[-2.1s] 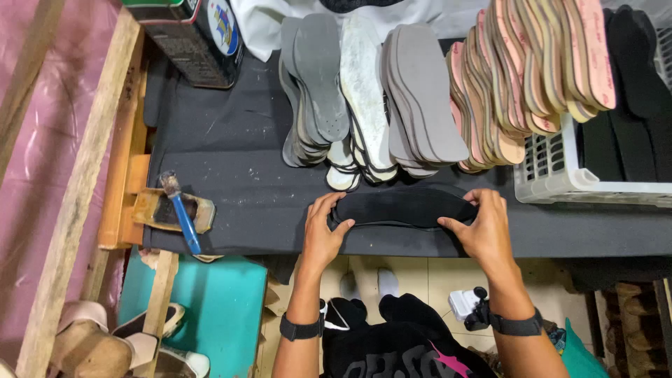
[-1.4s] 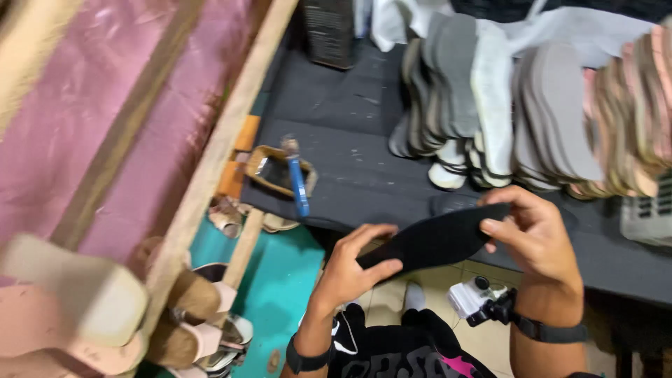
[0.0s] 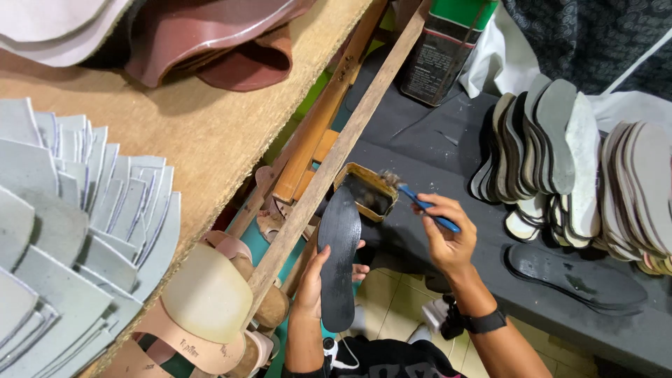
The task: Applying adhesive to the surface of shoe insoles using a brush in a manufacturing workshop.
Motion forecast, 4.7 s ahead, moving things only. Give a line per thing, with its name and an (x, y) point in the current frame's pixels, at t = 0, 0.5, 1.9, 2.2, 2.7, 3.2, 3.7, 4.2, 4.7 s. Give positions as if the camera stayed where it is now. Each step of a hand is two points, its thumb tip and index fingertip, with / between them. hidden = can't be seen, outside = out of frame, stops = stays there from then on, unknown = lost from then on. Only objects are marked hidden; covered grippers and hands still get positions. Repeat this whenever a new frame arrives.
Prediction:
black insole: (338, 257) (334, 255) (347, 253) (359, 253) (365, 251) (409, 259) (462, 275) (499, 277) (526, 302)
blue-handled glue brush: (420, 203) (391, 209) (418, 200) (417, 210) (393, 260) (453, 236) (535, 296) (564, 364) (659, 305)
left hand: (326, 246)/(344, 232) (322, 245)/(341, 233) (322, 237)/(358, 226) (335, 233)/(372, 228) (328, 234)/(376, 226) (363, 232)/(419, 230) (411, 241)/(477, 244) (451, 240)/(513, 244) (503, 267)/(542, 280)
right hand: (426, 217)/(429, 208) (387, 214)/(389, 204) (421, 208)/(420, 203) (427, 213)/(426, 206) (390, 276)/(397, 266) (451, 249)/(462, 241) (531, 323)/(542, 312) outside (660, 321)/outside

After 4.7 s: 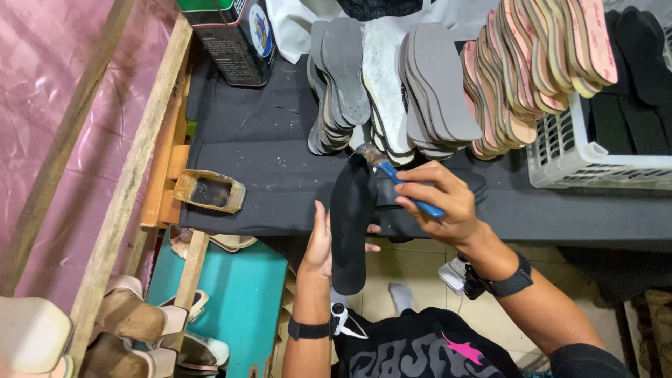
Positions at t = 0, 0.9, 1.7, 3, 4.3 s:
black insole: (351, 223) (362, 214) (366, 218) (359, 230) (359, 211)
blue-handled glue brush: (400, 182) (424, 204) (419, 172) (406, 210) (393, 233)
left hand: (316, 202)/(362, 197) (334, 196)/(368, 186) (338, 199)/(376, 189) (331, 210)/(365, 199) (336, 199)/(364, 186)
right hand: (398, 196)/(402, 184) (422, 224)/(425, 214) (421, 181)/(426, 171) (408, 215)/(406, 209) (394, 253)/(393, 241)

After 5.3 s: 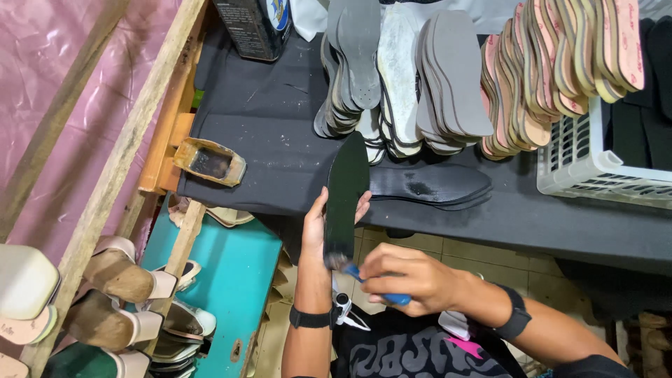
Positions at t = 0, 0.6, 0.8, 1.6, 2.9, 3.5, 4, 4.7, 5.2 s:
black insole: (343, 201) (335, 202) (334, 202) (302, 189) (270, 197) (279, 198) (278, 195) (281, 195) (236, 209)
blue-handled glue brush: (366, 279) (372, 278) (380, 247) (347, 274) (297, 156) (299, 163) (270, 214) (264, 257) (278, 162)
left hand: (322, 188)/(351, 180) (313, 190)/(342, 181) (311, 192)/(342, 183) (275, 186)/(301, 169) (248, 187)/(276, 175) (261, 184)/(290, 176) (234, 176)/(284, 173) (258, 179)/(292, 177) (210, 201)/(244, 191)
right hand: (370, 302)/(366, 288) (377, 302)/(372, 293) (380, 265)/(378, 255) (346, 290)/(344, 282) (282, 166)/(281, 154) (284, 166)/(283, 154) (262, 219)/(258, 210) (257, 260)/(253, 249) (271, 165)/(268, 158)

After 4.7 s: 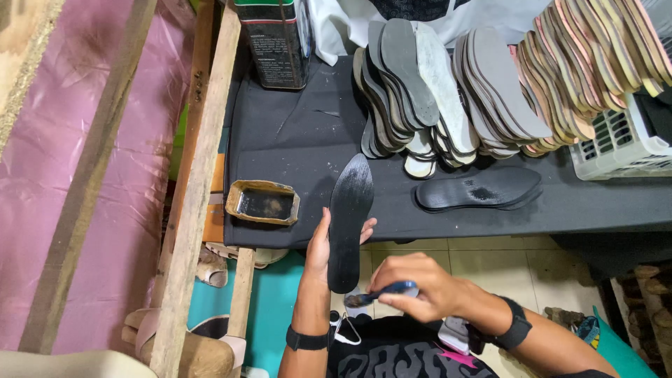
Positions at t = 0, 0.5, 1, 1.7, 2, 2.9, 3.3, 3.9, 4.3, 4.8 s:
black insole: (348, 223) (296, 249) (253, 272) (328, 240) (475, 226) outside outside outside outside outside
blue-handled glue brush: (380, 293) (364, 190) (290, 194) (286, 189) stops
left hand: (323, 209)/(354, 202) (275, 240)/(306, 224) (234, 267)/(263, 245) (294, 234)/(322, 217) (402, 210)/(427, 203) outside outside outside outside outside
right hand: (381, 297)/(376, 287) (371, 196)/(367, 189) (297, 219)/(278, 206) (378, 232)/(370, 204) (484, 217)/(489, 196) outside outside outside (631, 48)/(630, 47) (619, 62)/(613, 64)

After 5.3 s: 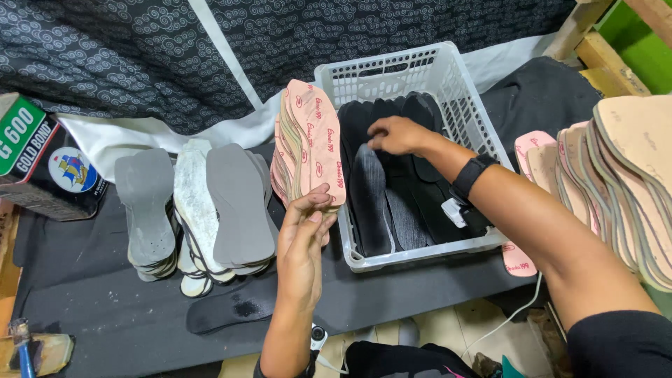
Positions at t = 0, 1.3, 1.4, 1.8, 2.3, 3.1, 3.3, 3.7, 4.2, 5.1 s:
black insole: (242, 308) (242, 308) (249, 294) (245, 295) (251, 293) (240, 304) (224, 321) outside outside outside
blue-handled glue brush: (23, 352) (23, 352) (23, 352) (23, 352) (23, 352) (23, 352) (23, 352) (23, 352) (28, 360) (24, 371)
left hand: (315, 215)/(322, 196) (198, 312)/(197, 302) (199, 314)/(192, 301) (205, 324)/(184, 294) (210, 324)/(193, 298) (204, 334)/(174, 302) (175, 362)/(145, 319) outside outside outside
right hand: (374, 146)/(371, 136) (311, 289)/(311, 275) (295, 289)/(298, 271) (277, 302)/(287, 268) (283, 300)/(292, 266) (276, 299)/(280, 274) (250, 304)/(246, 281) (67, 377)/(58, 357) outside outside

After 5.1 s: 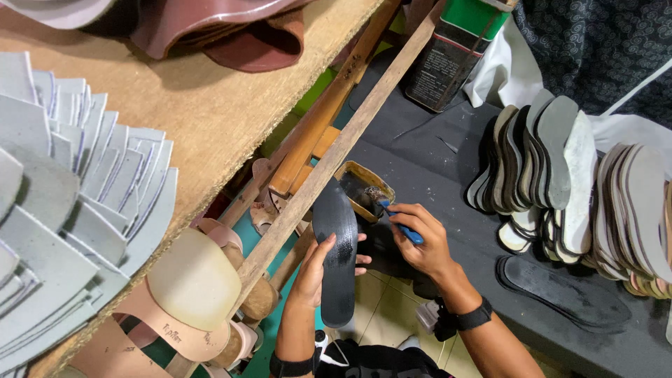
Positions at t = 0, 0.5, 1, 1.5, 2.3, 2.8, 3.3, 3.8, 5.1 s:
black insole: (337, 252) (337, 252) (338, 251) (348, 255) (371, 263) (366, 266) (367, 269) (380, 278) (376, 280)
blue-handled glue brush: (397, 218) (387, 215) (406, 208) (426, 208) (426, 230) (396, 275) (400, 307) (438, 252) (437, 334)
left hand: (331, 234)/(350, 228) (331, 235)/(350, 230) (332, 234)/(349, 226) (321, 235)/(364, 234) (355, 242)/(389, 236) (331, 240)/(383, 233) (316, 244)/(384, 236) (358, 251)/(402, 253) (354, 249)/(391, 242)
right hand: (395, 227)/(393, 219) (386, 225)/(385, 217) (407, 213)/(409, 205) (440, 208)/(437, 202) (423, 238)/(430, 230) (402, 300)/(395, 285) (405, 325)/(401, 318) (439, 271)/(437, 261) (434, 348)/(435, 339)

